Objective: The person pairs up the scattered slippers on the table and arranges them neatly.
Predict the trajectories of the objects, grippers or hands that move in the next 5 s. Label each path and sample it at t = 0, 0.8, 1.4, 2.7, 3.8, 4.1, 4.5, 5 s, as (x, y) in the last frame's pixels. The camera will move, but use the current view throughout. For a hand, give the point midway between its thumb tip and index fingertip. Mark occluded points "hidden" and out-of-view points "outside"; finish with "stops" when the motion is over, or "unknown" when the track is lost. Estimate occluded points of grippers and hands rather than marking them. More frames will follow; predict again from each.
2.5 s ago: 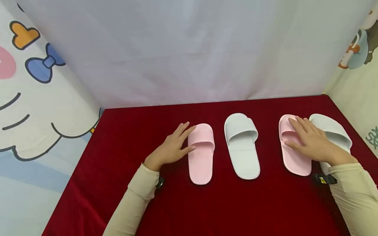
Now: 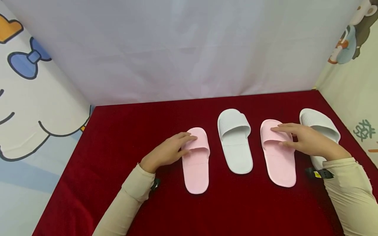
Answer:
pink slipper: (196, 161) (196, 165) (196, 167) (201, 172) (207, 176) (208, 177) (207, 177) (202, 176)
pink slipper: (278, 153) (276, 163) (273, 167) (257, 173) (245, 176) (242, 176) (242, 177) (236, 176)
left hand: (190, 144) (192, 148) (192, 149) (196, 152) (202, 156) (203, 156) (202, 157) (198, 156)
right hand: (270, 136) (268, 144) (265, 147) (247, 153) (237, 154) (235, 155) (233, 156) (228, 155)

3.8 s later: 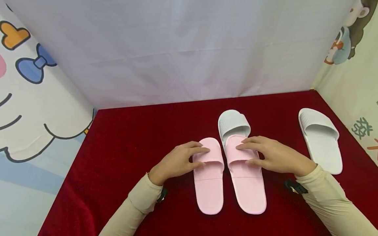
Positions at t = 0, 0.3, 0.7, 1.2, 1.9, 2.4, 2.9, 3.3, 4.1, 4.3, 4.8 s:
pink slipper: (209, 176) (210, 176) (208, 176) (203, 175) (188, 174) (180, 171) (175, 170) (174, 167) (172, 160) (170, 158) (167, 153)
pink slipper: (246, 174) (243, 175) (243, 176) (237, 175) (220, 173) (212, 170) (206, 168) (205, 164) (201, 156) (200, 154) (196, 149)
left hand: (203, 156) (204, 156) (203, 157) (199, 156) (186, 154) (179, 153) (174, 152) (173, 150) (170, 144) (169, 142) (166, 137)
right hand: (238, 154) (235, 154) (233, 155) (229, 154) (214, 153) (206, 151) (200, 151) (198, 148) (195, 142) (193, 140) (189, 135)

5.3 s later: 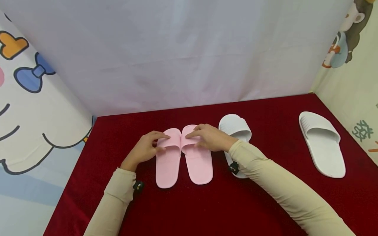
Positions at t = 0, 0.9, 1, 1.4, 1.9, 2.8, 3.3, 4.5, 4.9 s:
white slipper: (237, 136) (237, 136) (237, 136) (237, 136) (237, 136) (237, 136) (243, 146) (243, 164) (240, 180)
white slipper: (322, 145) (322, 145) (322, 145) (322, 145) (322, 145) (322, 145) (323, 145) (324, 155) (325, 161)
left hand: (166, 142) (167, 141) (167, 141) (167, 141) (169, 141) (215, 141) (235, 133) (232, 145) (231, 159)
right hand: (189, 141) (187, 140) (187, 140) (189, 139) (209, 141) (287, 122) (303, 123) (307, 131) (308, 137)

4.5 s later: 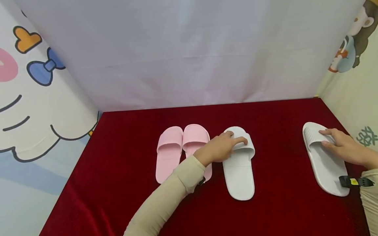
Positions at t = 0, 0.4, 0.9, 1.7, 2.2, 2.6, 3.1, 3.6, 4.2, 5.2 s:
white slipper: (239, 163) (235, 178) (235, 179) (235, 180) (235, 180) (235, 180) (234, 182) (235, 182) (235, 183) (233, 180)
white slipper: (325, 159) (326, 165) (327, 171) (310, 177) (299, 178) (288, 179) (277, 183) (271, 182) (271, 183) (269, 180)
left hand: (233, 145) (230, 159) stops
right hand: (310, 135) (310, 141) (314, 148) (299, 153) (287, 154) (277, 156) (266, 159) (259, 159) stops

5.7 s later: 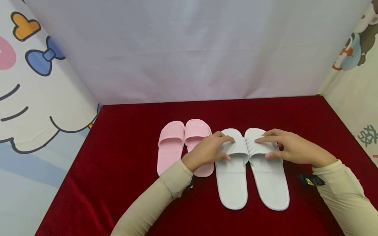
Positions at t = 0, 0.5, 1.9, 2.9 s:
white slipper: (232, 168) (232, 163) (231, 148) (228, 145)
white slipper: (267, 169) (265, 164) (263, 149) (259, 147)
left hand: (228, 149) (228, 144) (227, 131) (224, 128)
right hand: (254, 148) (253, 143) (252, 131) (248, 129)

